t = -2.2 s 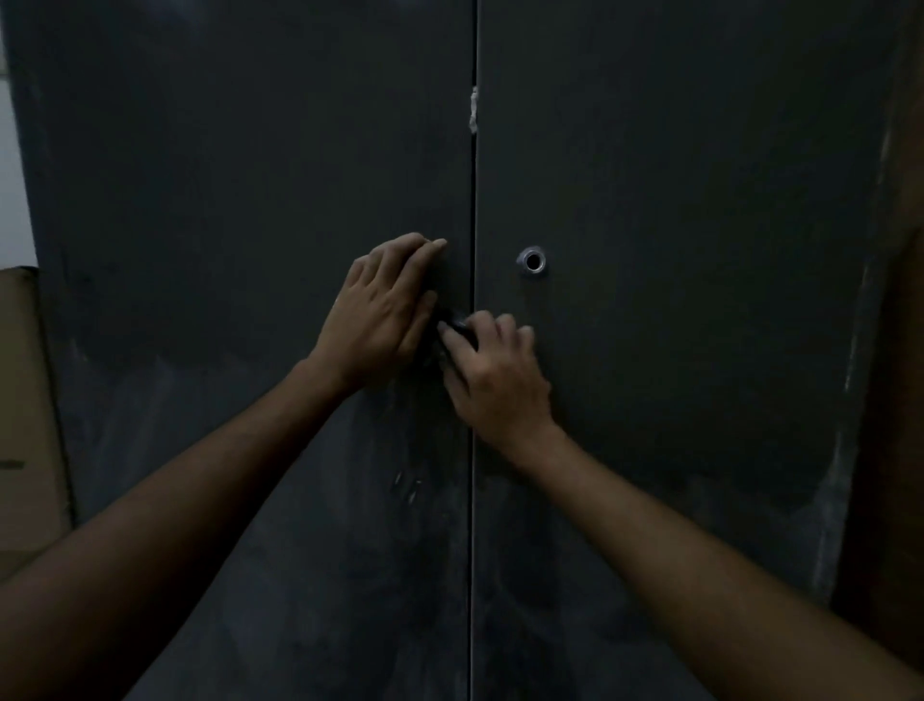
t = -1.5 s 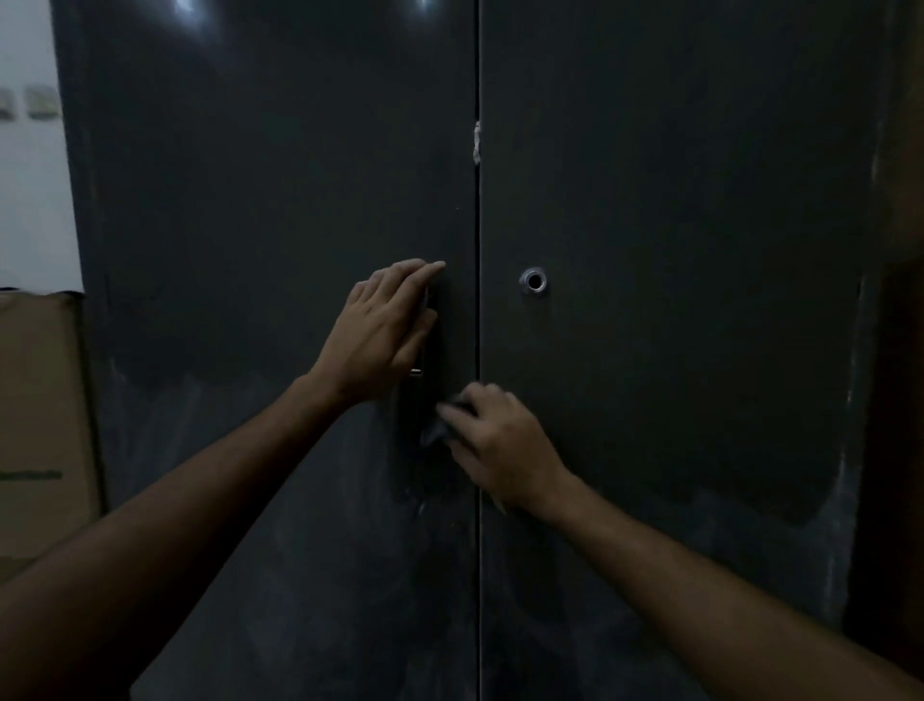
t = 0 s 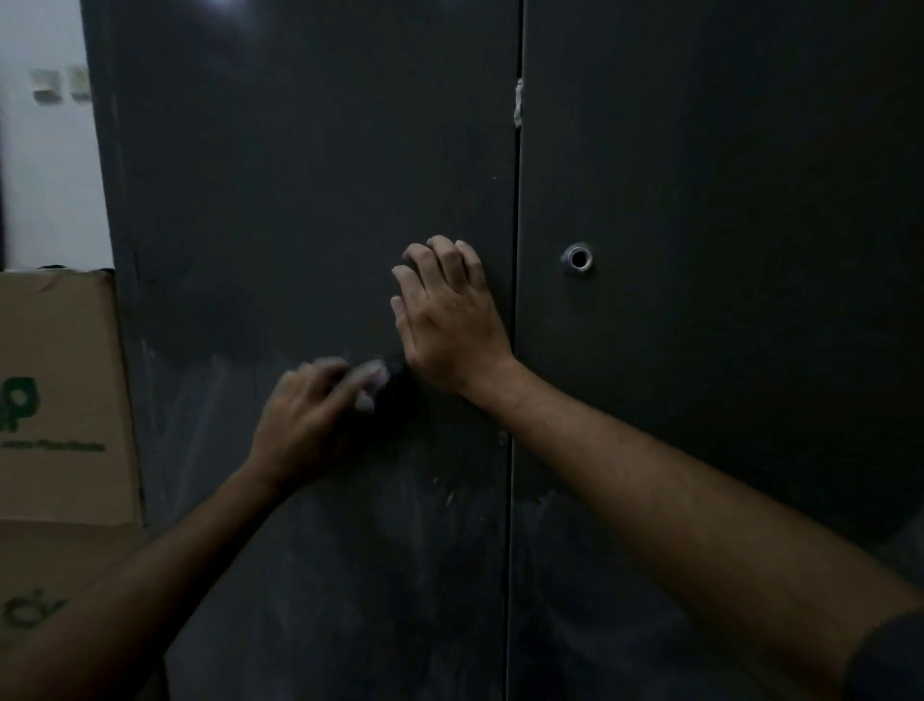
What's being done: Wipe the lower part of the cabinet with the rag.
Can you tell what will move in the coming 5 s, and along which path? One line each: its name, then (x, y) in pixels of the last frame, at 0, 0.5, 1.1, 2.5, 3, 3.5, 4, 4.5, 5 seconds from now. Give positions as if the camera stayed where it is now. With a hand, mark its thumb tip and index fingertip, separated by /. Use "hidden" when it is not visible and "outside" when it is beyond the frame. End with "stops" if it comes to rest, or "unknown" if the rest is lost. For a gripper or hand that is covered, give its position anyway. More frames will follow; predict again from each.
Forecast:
gray rag: (358, 384) (332, 376) (228, 300) (136, 328) (162, 346) (234, 392) (209, 414) (210, 409) (269, 415)
left hand: (362, 398)/(370, 357) (326, 387)/(341, 348) (234, 323)/(215, 277) (155, 335)/(124, 325) (178, 369)/(142, 333) (234, 422)/(210, 372) (216, 446)/(185, 395) (223, 430)/(186, 387) (290, 425)/(242, 392)
right hand: (402, 303)/(410, 279) (405, 302)/(410, 278) (405, 300)/(406, 271) (400, 298)/(403, 278) (403, 300)/(401, 277) (435, 292)/(447, 255) (425, 304)/(417, 325) (432, 301)/(424, 333) (431, 317)/(433, 349)

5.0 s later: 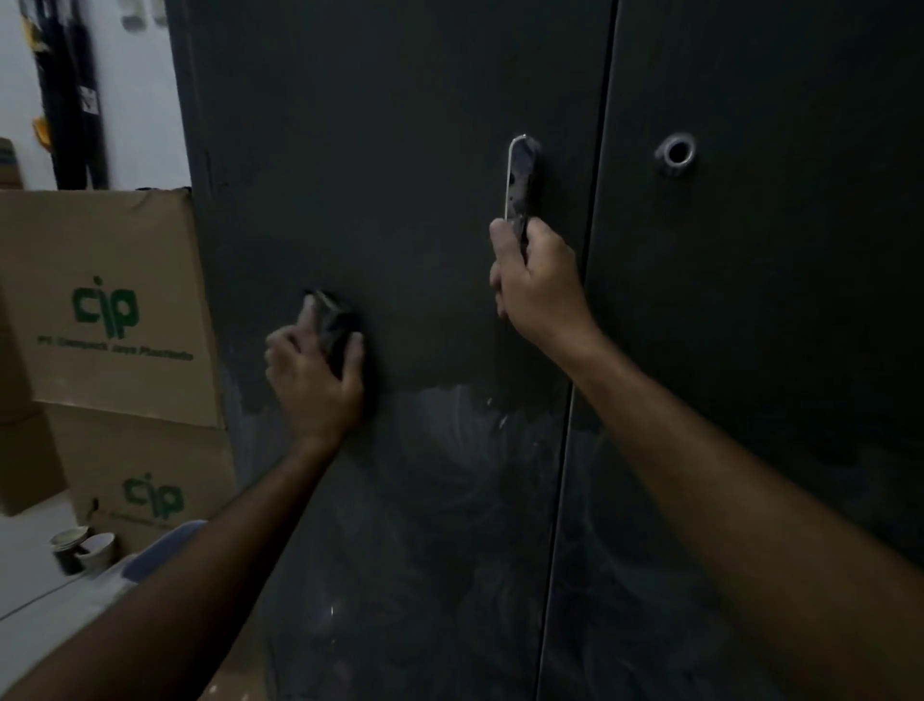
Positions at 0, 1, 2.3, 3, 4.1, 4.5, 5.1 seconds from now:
gray rag: (331, 325) (534, 431) (575, 378) (636, 399) (818, 524) (894, 531) outside
left hand: (350, 336)/(306, 301) (524, 448)/(536, 398) (573, 401)/(570, 340) (624, 418)/(642, 362) (789, 533)/(833, 485) (849, 533)/(901, 489) outside
right hand: (497, 221)/(497, 258) (653, 395)/(654, 369) (707, 493)/(714, 459) (774, 512)/(803, 486) (902, 577)/outside outside outside

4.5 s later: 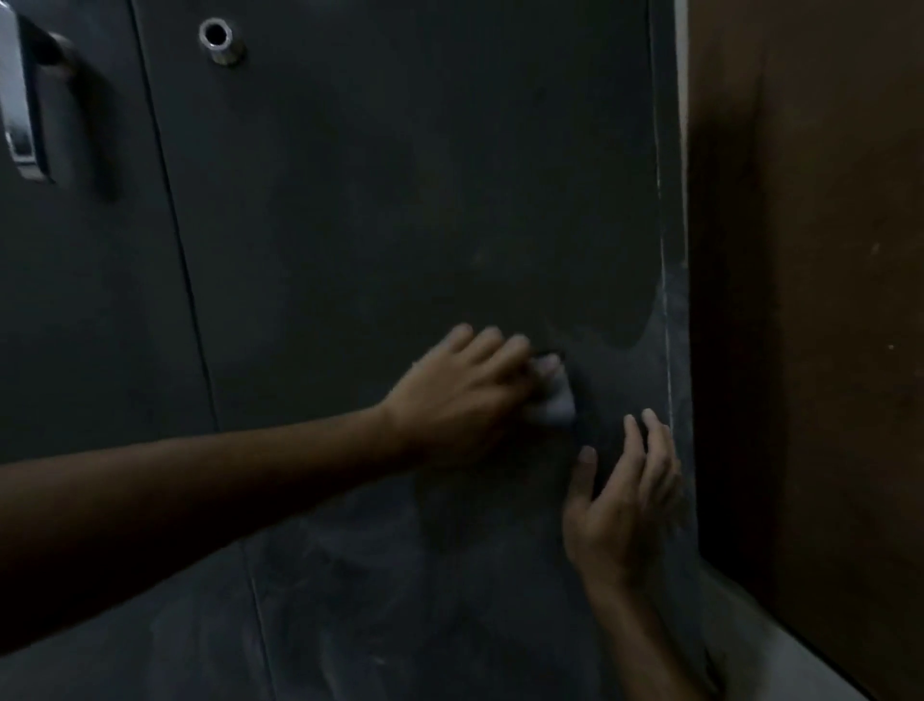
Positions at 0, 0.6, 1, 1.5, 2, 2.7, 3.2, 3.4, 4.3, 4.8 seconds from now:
gray rag: (546, 390) (639, 285) (677, 287) (670, 404) (689, 394) (642, 463) (625, 479) (526, 462) (454, 424) (388, 467)
left hand: (515, 406)/(541, 350) (621, 319)/(625, 251) (659, 319)/(669, 255) (641, 414)/(661, 373) (654, 427)/(680, 331) (486, 461)/(520, 407) (471, 488)/(497, 437) (422, 508)/(444, 460) (324, 526)/(336, 477) (273, 571)/(278, 498)
right hand: (595, 449)/(634, 420) (601, 456)/(641, 428) (599, 461)/(641, 430) (597, 461)/(654, 438) (675, 395)/(696, 369) (665, 433)/(715, 424) (640, 446)/(686, 440) (506, 451)/(555, 400) (433, 412)/(490, 346) (369, 472)/(405, 433)

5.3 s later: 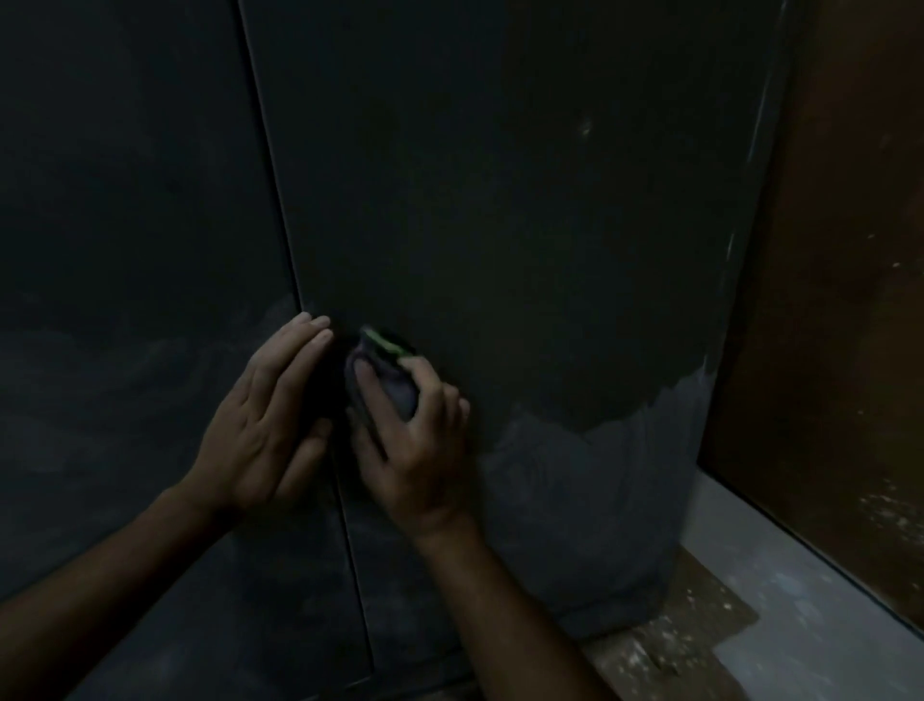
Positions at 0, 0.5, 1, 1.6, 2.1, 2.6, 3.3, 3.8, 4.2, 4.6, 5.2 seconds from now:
gray rag: (381, 380) (348, 395) (455, 402) (453, 375) (536, 427) (592, 426) (663, 370) (671, 446) (661, 450) (656, 476) (620, 466)
left hand: (328, 407)/(321, 324) (294, 420)/(279, 343) (294, 415)/(279, 336) (347, 446)/(339, 369) (358, 444)/(344, 367) (359, 446)/(348, 368) stops
right hand: (359, 405)/(365, 355) (341, 422)/(326, 370) (435, 400)/(449, 360) (450, 425)/(444, 360) (522, 448)/(538, 400) (578, 425)/(609, 391) (665, 360)/(704, 346) (681, 431)/(715, 422) (653, 448)/(700, 433) (655, 475)/(691, 469) (611, 466)/(665, 451)

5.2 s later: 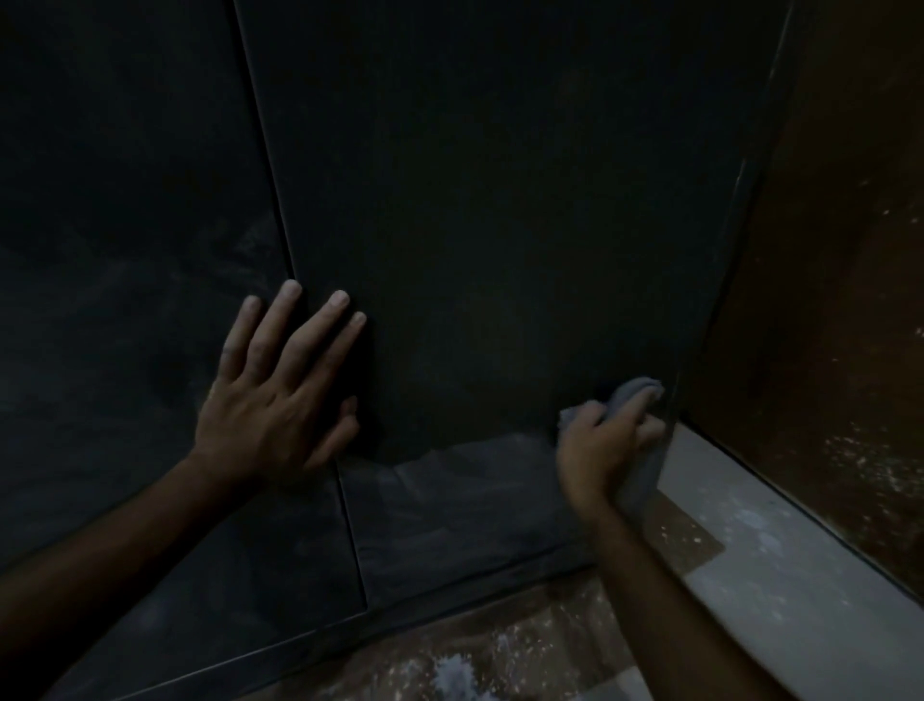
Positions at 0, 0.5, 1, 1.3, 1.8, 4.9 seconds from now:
gray rag: (614, 408) (605, 439) (629, 483) (616, 505) (644, 479) (596, 566)
left hand: (354, 384)/(345, 302) (352, 384)/(347, 300) (354, 388)/(349, 305) (358, 385)/(352, 304) (359, 391)/(347, 316) (370, 415)/(358, 343)
right hand: (605, 407)/(658, 392) (584, 443)/(631, 423) (637, 467)/(666, 470) (614, 490)/(628, 486) (632, 480)/(674, 469) (570, 547)/(588, 557)

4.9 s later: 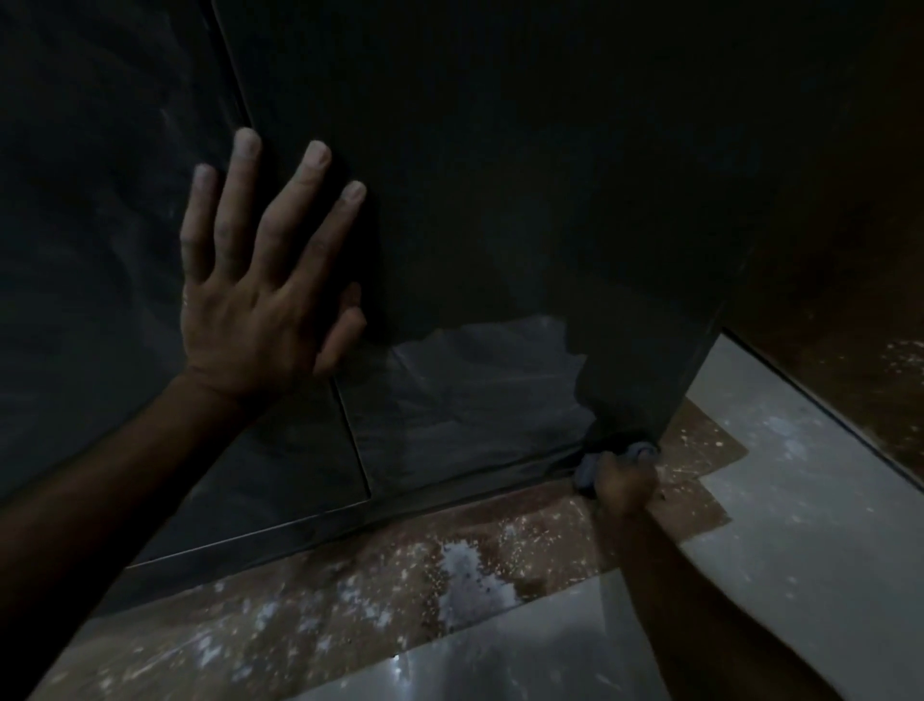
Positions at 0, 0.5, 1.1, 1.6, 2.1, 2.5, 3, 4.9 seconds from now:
gray rag: (614, 464) (519, 490) (579, 389) (577, 357) (503, 358) (463, 391) (518, 439) (470, 502)
right hand: (587, 445)/(604, 455) (519, 479)/(539, 479) (569, 396)/(617, 390) (558, 366)/(614, 346) (505, 393)/(494, 348) (481, 422)/(448, 391) (522, 457)/(507, 429) (475, 480)/(503, 475)

